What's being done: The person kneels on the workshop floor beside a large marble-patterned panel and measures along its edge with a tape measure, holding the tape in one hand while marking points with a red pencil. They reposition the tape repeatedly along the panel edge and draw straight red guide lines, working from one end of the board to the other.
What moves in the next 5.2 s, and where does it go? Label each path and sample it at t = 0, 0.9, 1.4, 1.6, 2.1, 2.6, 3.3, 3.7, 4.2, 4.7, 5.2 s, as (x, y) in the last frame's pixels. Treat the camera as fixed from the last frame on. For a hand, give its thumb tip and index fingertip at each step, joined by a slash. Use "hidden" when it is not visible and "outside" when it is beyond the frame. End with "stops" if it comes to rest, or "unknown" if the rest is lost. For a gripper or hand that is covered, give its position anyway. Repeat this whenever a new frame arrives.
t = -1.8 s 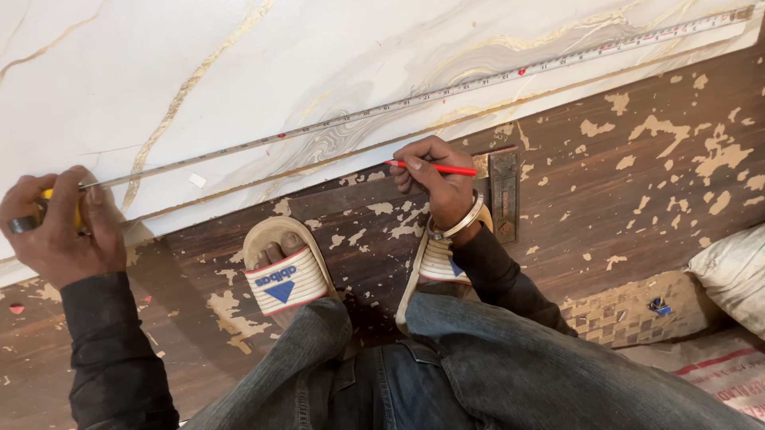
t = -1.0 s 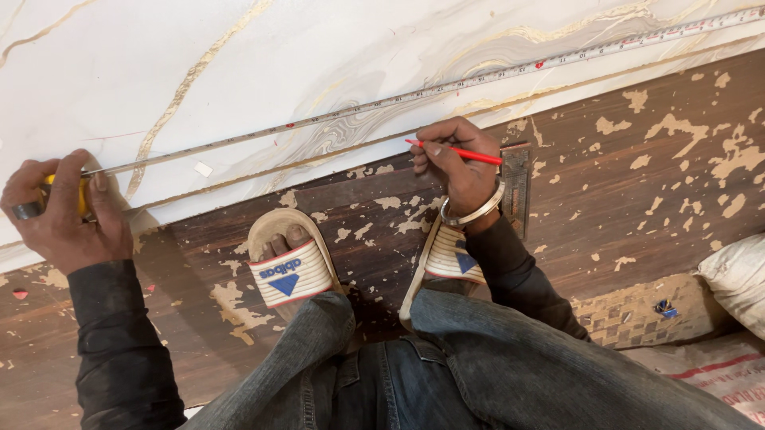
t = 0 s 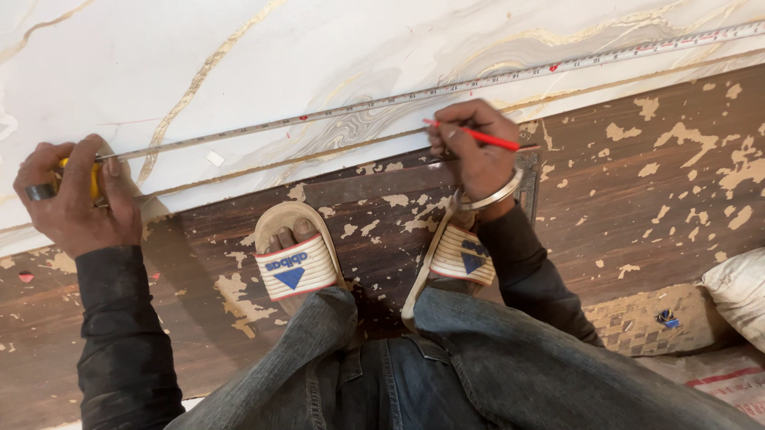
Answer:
yellow tape measure: (78, 178) (79, 180) (82, 182) (82, 183) (84, 183) (90, 178) (116, 175) (127, 175) (52, 186) outside outside
red pencil: (471, 134) (456, 115) (457, 115) (457, 116) (458, 113) (454, 157) (404, 204) (424, 246) (316, 245) (368, 217) (360, 221)
left hand: (103, 183)/(103, 166) (111, 179)/(107, 164) (114, 181)/(110, 166) (114, 178)/(111, 165) (112, 174)/(112, 162) (121, 173)/(116, 155) (150, 164)/(138, 149) (159, 162)/(147, 148) (88, 176)/(75, 164) outside outside
right hand: (450, 122)/(442, 117) (428, 104)/(429, 101) (430, 104)/(430, 100) (430, 104)/(429, 102) (433, 101)/(431, 99) (432, 147)/(426, 153) (383, 202)/(385, 196) (397, 246)/(398, 241) (297, 258)/(294, 250) (346, 218)/(341, 218) (341, 224)/(344, 215)

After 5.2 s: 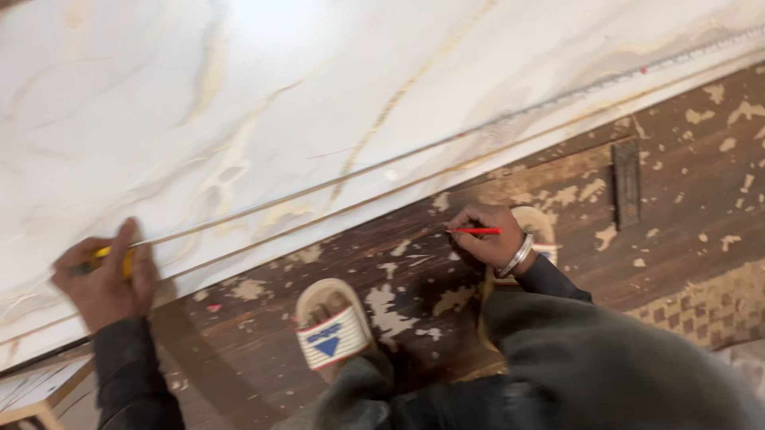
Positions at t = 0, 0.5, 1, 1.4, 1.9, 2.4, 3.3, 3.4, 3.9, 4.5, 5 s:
yellow tape measure: (112, 259) (138, 251) (124, 257) (117, 267) (121, 266) (121, 268) (117, 266) (117, 265) (117, 264) (105, 260) (99, 264)
red pencil: (473, 232) (498, 263) (453, 248) (455, 257) (464, 245) (454, 247) (397, 186) (395, 206) (490, 183) (561, 150) (572, 145)
left hand: (134, 258)/(128, 239) (164, 239)/(160, 227) (151, 249)/(147, 248) (142, 255)/(137, 249) (145, 253)/(140, 249) (142, 256)/(139, 250) (135, 260)/(137, 253) (134, 260)/(136, 253) (136, 259)/(137, 255) (123, 261)/(127, 257) (118, 266)/(122, 264)
right hand: (457, 236)/(456, 229) (466, 264)/(463, 262) (433, 247)/(429, 246) (436, 257)/(433, 256) (445, 243)/(442, 240) (438, 233)/(431, 225) (387, 179)/(387, 176) (382, 185)/(384, 187) (472, 170)/(479, 157) (552, 138)/(561, 118) (566, 127)/(578, 99)

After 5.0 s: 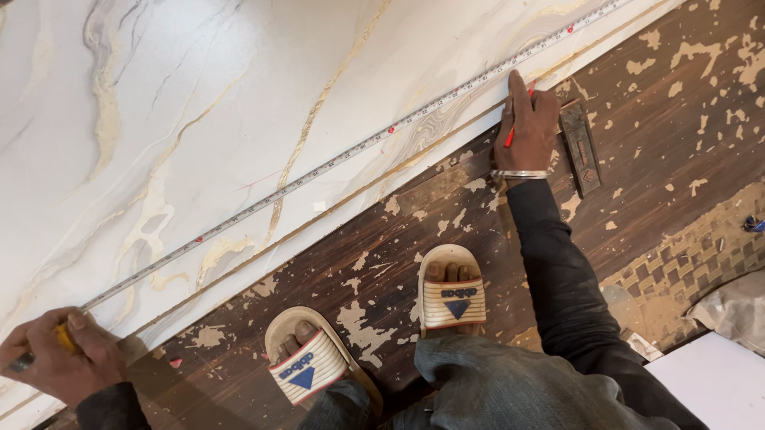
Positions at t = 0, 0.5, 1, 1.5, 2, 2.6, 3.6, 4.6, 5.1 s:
yellow tape measure: (50, 339) (51, 338) (55, 335) (56, 334) (60, 331) (60, 330) (67, 337) (62, 336) (53, 340)
red pencil: (519, 118) (508, 120) (500, 122) (499, 118) (506, 110) (494, 111) (412, 183) (403, 192) (530, 110)
left hand: (73, 336)/(78, 334) (69, 333)/(71, 330) (67, 321)/(70, 316) (79, 332)/(82, 326) (78, 325)/(85, 316) (79, 322)/(89, 317) (91, 322)/(96, 322) (82, 324)/(87, 320) (73, 334)/(79, 331)
right hand: (510, 101)/(515, 70) (501, 103)/(510, 71) (490, 105)/(510, 68) (490, 105)/(513, 67) (493, 94)/(519, 59) (490, 91)/(517, 56) (401, 180)/(402, 141) (388, 187)/(382, 147) (553, 96)/(511, 72)

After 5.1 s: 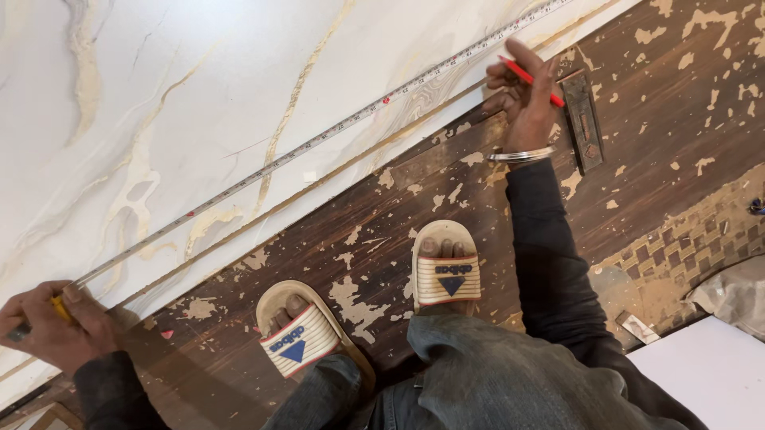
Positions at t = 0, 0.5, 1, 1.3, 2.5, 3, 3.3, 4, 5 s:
yellow tape measure: (47, 311) (50, 310) (59, 310) (63, 310) (59, 308) (61, 308) stops
red pencil: (532, 81) (500, 99) (450, 231) (449, 216) (428, 221) stops
left hand: (67, 305)/(73, 302) (68, 300)/(71, 295) (76, 298)/(83, 297) (86, 300)/(91, 298) (78, 305)/(78, 299) (73, 308)/(83, 302) (77, 304)/(83, 301) (81, 302)/(85, 297) (79, 297)/(86, 291)
right hand: (556, 65)/(513, 41) (522, 81)/(478, 69) (444, 221)/(420, 222) (445, 199)/(422, 205) (419, 206)/(405, 208) stops

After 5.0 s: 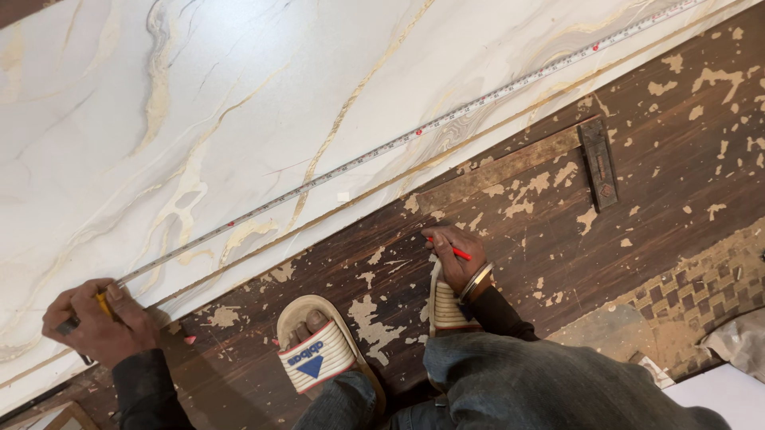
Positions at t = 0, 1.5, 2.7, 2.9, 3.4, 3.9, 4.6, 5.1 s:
red pencil: (449, 247) (441, 148) (458, 184) (455, 246) (441, 246) (436, 248) (546, 93) (539, 92)
right hand: (438, 231)/(426, 230) (414, 146)/(415, 147) (443, 168)/(437, 191) (442, 228)/(439, 248) (426, 233)/(424, 251) (420, 234)/(419, 252) (523, 88)/(515, 90) (514, 91)/(509, 95)

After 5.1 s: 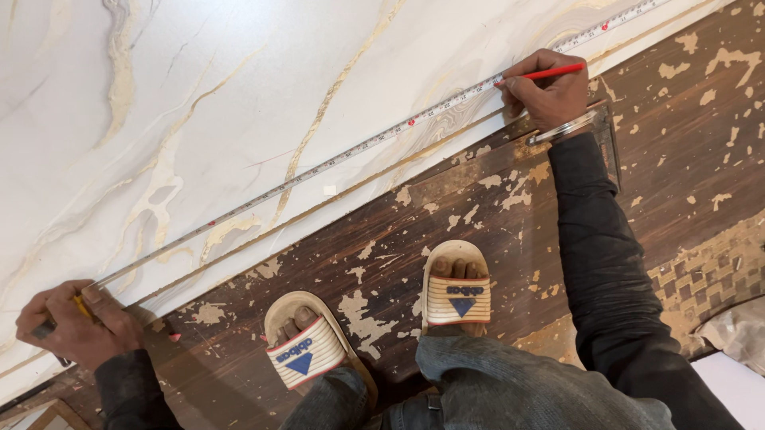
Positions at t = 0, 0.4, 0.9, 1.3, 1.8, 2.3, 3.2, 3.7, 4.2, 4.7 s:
yellow tape measure: (69, 311) (69, 310) (69, 310) (63, 313) (58, 315) (60, 314) (77, 307) (98, 287) (106, 276) (104, 278)
red pencil: (541, 74) (540, 74) (549, 105) (434, 268) (435, 259) (438, 216) (441, 256) (414, 182) (403, 176) (401, 185)
left hand: (84, 305)/(91, 299) (84, 305)/(91, 299) (86, 305)/(93, 298) (79, 303)/(82, 302) (68, 311)/(76, 306) (68, 305)/(75, 302) (92, 296)/(96, 291) (120, 271)/(119, 268) (129, 260)/(122, 255) (124, 262)/(124, 256)
right hand: (515, 73)/(509, 77) (514, 76)/(509, 78) (517, 100)/(515, 107) (414, 270)/(414, 271) (412, 260)/(416, 259) (424, 202)/(417, 191) (424, 244)/(414, 235) (390, 176)/(388, 158) (387, 178)/(381, 154) (384, 177)/(377, 161)

